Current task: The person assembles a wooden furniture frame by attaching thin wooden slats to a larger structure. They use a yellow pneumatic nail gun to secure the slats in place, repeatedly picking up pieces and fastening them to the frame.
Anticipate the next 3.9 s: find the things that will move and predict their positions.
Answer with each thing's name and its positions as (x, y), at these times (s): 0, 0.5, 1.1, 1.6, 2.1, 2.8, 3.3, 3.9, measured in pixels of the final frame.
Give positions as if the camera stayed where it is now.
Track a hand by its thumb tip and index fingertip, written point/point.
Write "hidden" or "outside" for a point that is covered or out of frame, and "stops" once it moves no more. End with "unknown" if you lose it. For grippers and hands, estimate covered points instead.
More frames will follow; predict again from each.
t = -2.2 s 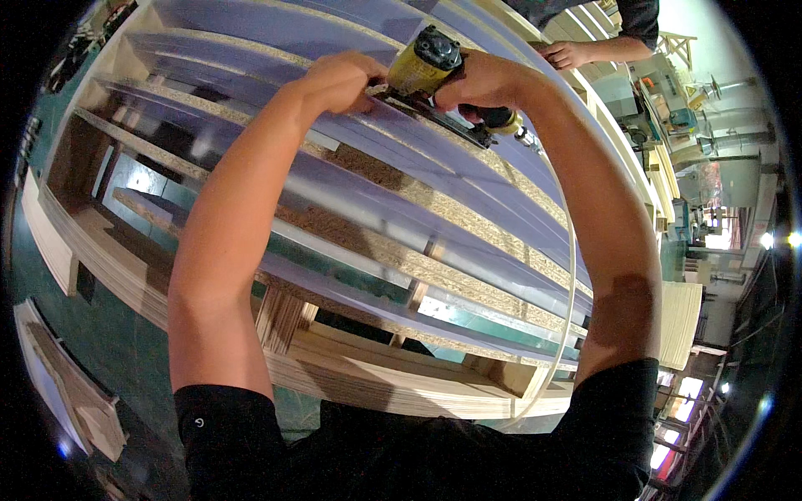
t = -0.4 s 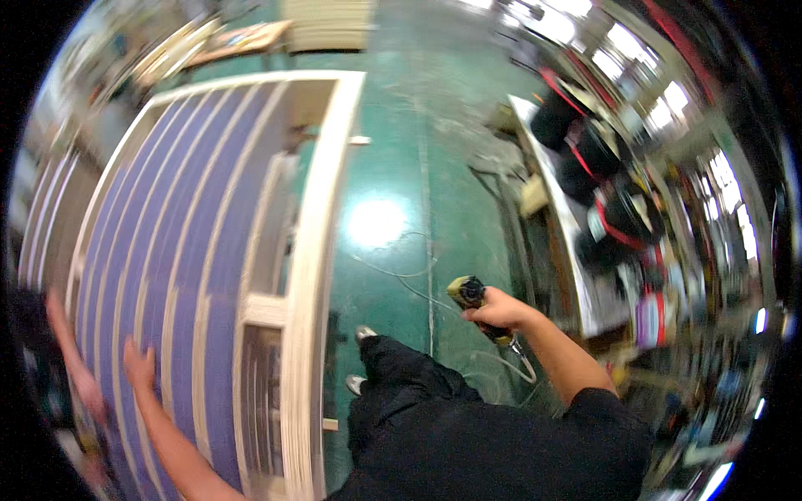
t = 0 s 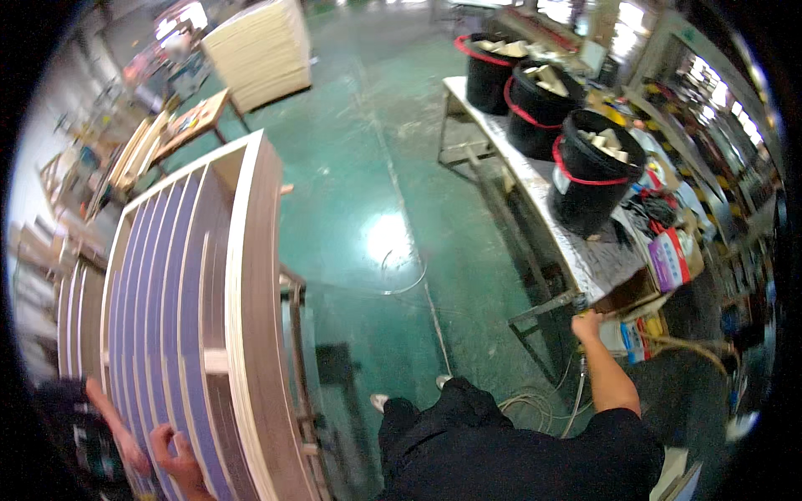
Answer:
yellow pneumatic nail gun: (581, 313) (590, 256) hidden hidden hidden hidden hidden hidden
left hand: (176, 432)/(170, 429) (430, 468)/(424, 466) outside outside outside outside outside outside
right hand: (577, 317)/(587, 314) (583, 260)/(587, 251) (411, 493)/(404, 489) outside outside outside outside outside

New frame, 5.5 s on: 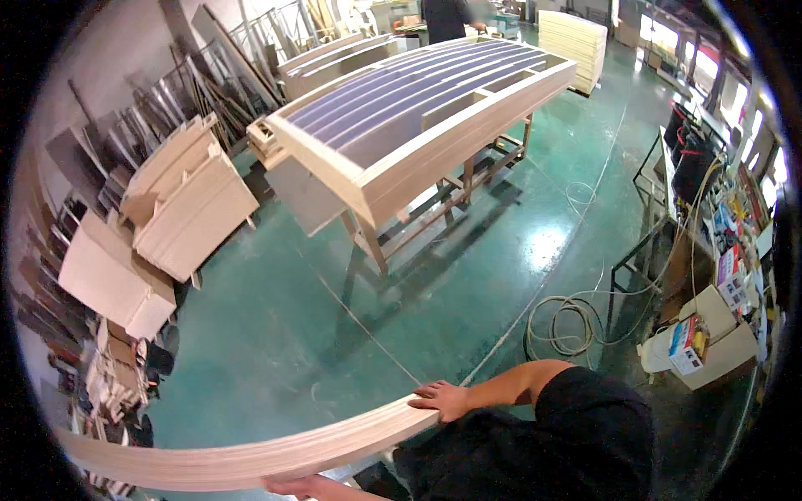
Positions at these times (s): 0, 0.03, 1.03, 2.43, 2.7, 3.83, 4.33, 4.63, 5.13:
long plywood slat: (251, 471) (247, 474) (434, 34) (512, 94) (498, 103) (467, 103) stops
long plywood slat: (251, 456) (248, 457) (438, 15) (513, 69) (497, 79) (489, 112) (404, 123) (370, 130) (342, 130)
right hand: (440, 421)/(408, 402) (438, 420)/(406, 400) (438, 40)/(438, 41) (498, 86)/(498, 93) (496, 98)/(494, 102) (521, 63)/(515, 69) (434, 98)/(434, 102) (398, 111)/(405, 117) (364, 106)/(375, 109)

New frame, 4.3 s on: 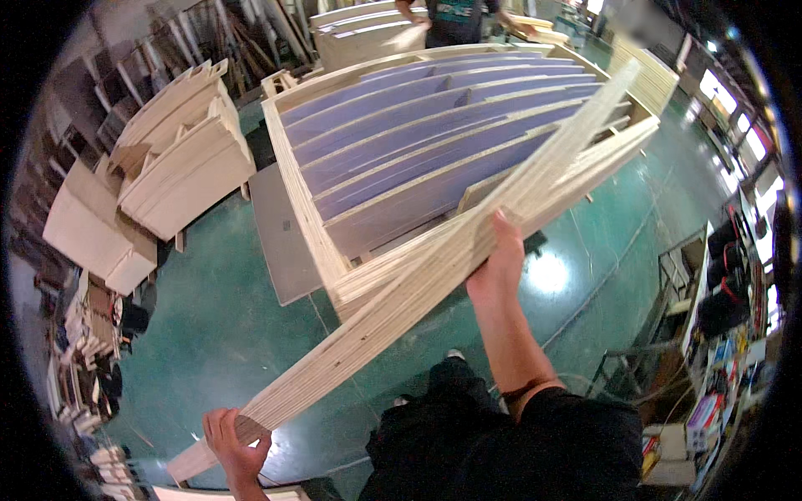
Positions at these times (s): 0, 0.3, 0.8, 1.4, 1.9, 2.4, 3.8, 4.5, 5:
long plywood slat: (551, 190) (551, 190) (551, 190) (551, 190) (551, 190) (490, 232) (477, 238) (506, 205) (543, 200)
long plywood slat: (432, 276) (377, 264) (339, 215) (283, 130) (278, 68) (419, 44) stops
short plywood slat: hidden (254, 169) (254, 169) (254, 169) (254, 169) (294, 200) (302, 204) (299, 195) (296, 197)
left hand: (269, 434)/(236, 411) (224, 419)/(202, 393) (209, 358)/(198, 330) (191, 222)/(189, 207) (192, 141)/(189, 124) (321, 278)/(348, 256) (334, 303)/(346, 273) (337, 307)/(348, 277) (328, 305)/(343, 281)
right hand: (501, 212)/(497, 205) (431, 215)/(441, 214) (380, 168)/(398, 171) (336, 93)/(339, 95) (335, 90)/(334, 84) (384, 320)/(371, 279) (368, 345)/(369, 288) (358, 340)/(364, 283) (355, 341)/(357, 284)

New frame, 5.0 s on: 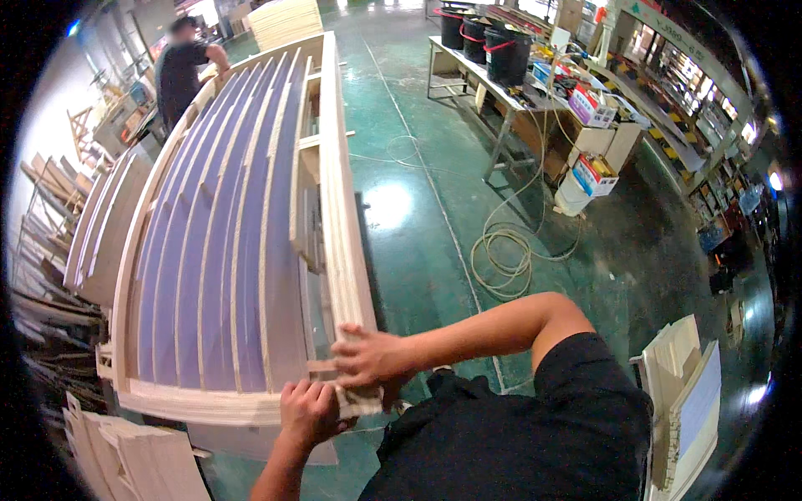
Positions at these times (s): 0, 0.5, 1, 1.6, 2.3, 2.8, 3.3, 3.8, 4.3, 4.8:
yellow pneumatic nail gun: (518, 96) (518, 96) (518, 96) (519, 104) (520, 201) (518, 292) (500, 385) (453, 433) (430, 486) (415, 483)
long plywood slat: (336, 175) (323, 193) stops
short plywood slat: (226, 405) (275, 439) (275, 439) (275, 439) (275, 439) (275, 439) (262, 437) (259, 421) (216, 444) (217, 376)
left hand: (349, 418)/(329, 396) (365, 304)/(339, 288) (436, 290)/(430, 295) (470, 293)/(470, 300) (489, 345)/(491, 349) (414, 455)/(413, 456) (290, 449)/(267, 427) (274, 427)/(270, 410) (193, 459)/(180, 439) (178, 409)/(169, 381)
right hand: (392, 404)/(336, 383) (433, 295)/(420, 278) (491, 164)/(494, 160) (514, 114)/(519, 112) (522, 202)/(522, 201) (515, 300)/(514, 296) (511, 394)/(514, 390) (469, 446)/(476, 443) (443, 497)/(454, 492) (425, 492)/(434, 486)

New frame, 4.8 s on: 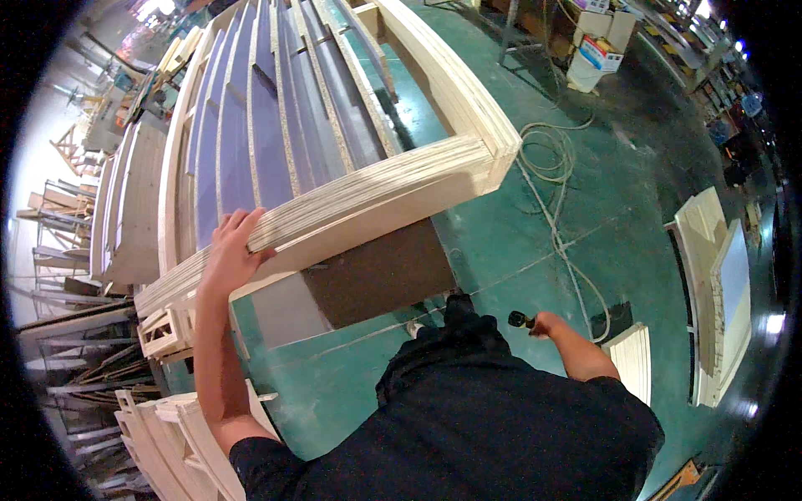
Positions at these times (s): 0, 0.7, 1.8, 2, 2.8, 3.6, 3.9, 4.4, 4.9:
yellow pneumatic nail gun: (523, 322) (521, 298) hidden hidden (481, 315) (474, 317) (475, 315) (477, 310) (479, 305)
short plywood slat: (313, 210) (331, 214) (298, 221) (296, 224) (333, 224) (330, 232) (284, 236) (277, 239) (345, 238)
left hand: (271, 253)/(262, 210) (293, 244)/(285, 203) (184, 311)/(165, 315) (194, 299)/(172, 297) (186, 301)/(174, 298) (184, 313)/(171, 309) (187, 298)/(177, 293) (191, 305)/(172, 293) (186, 309)/(170, 300)
right hand: (530, 337)/(536, 330) (528, 317)/(534, 313) (531, 311)/(538, 306) (526, 319)/(532, 312) (498, 332)/(508, 324) (496, 331)/(506, 326) (507, 320)/(516, 314) (510, 310)/(517, 304) (496, 320)/(506, 311)

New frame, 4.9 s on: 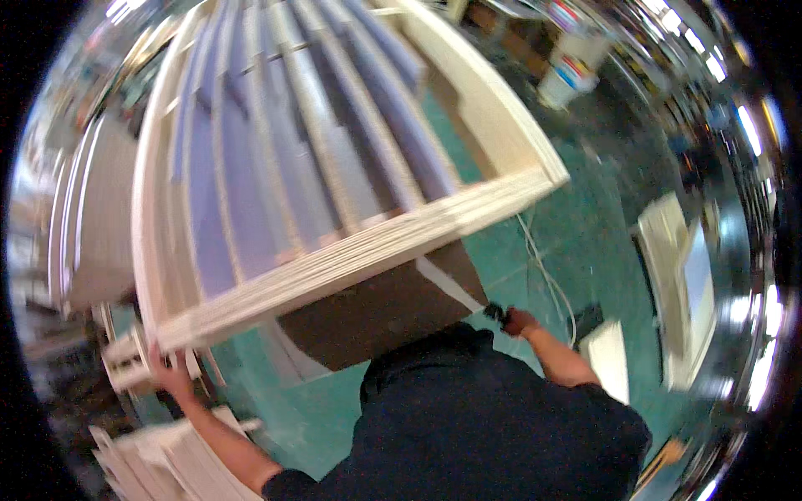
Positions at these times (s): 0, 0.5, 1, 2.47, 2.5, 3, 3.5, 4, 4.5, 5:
yellow pneumatic nail gun: (499, 316) (562, 257) (565, 162) (557, 199) (555, 199) (554, 208) (609, 200) (597, 182) stops
long plywood slat: (476, 63) (476, 63) (476, 63) (476, 63) (476, 63) (476, 63) (495, 87) (514, 100) (517, 106) (519, 107)
short plywood slat: (363, 254) (445, 213) (471, 193) (461, 201) (460, 201) (474, 201) (462, 216) (457, 246) stops
left hand: (180, 341)/(159, 330) (434, 232)/(445, 178) (504, 207)/(526, 173) (507, 204)/(522, 175) (505, 204)/(521, 174) (502, 180)/(538, 162) (512, 185)/(548, 146) (526, 193)/(558, 151) stops
right hand: (506, 328)/(513, 319) (550, 255)/(550, 257) (555, 166)/(555, 155) (571, 189)/(552, 176) (570, 188)/(550, 176) (567, 191)/(542, 181) (586, 207)/(589, 201) (588, 201)/(587, 188) stops

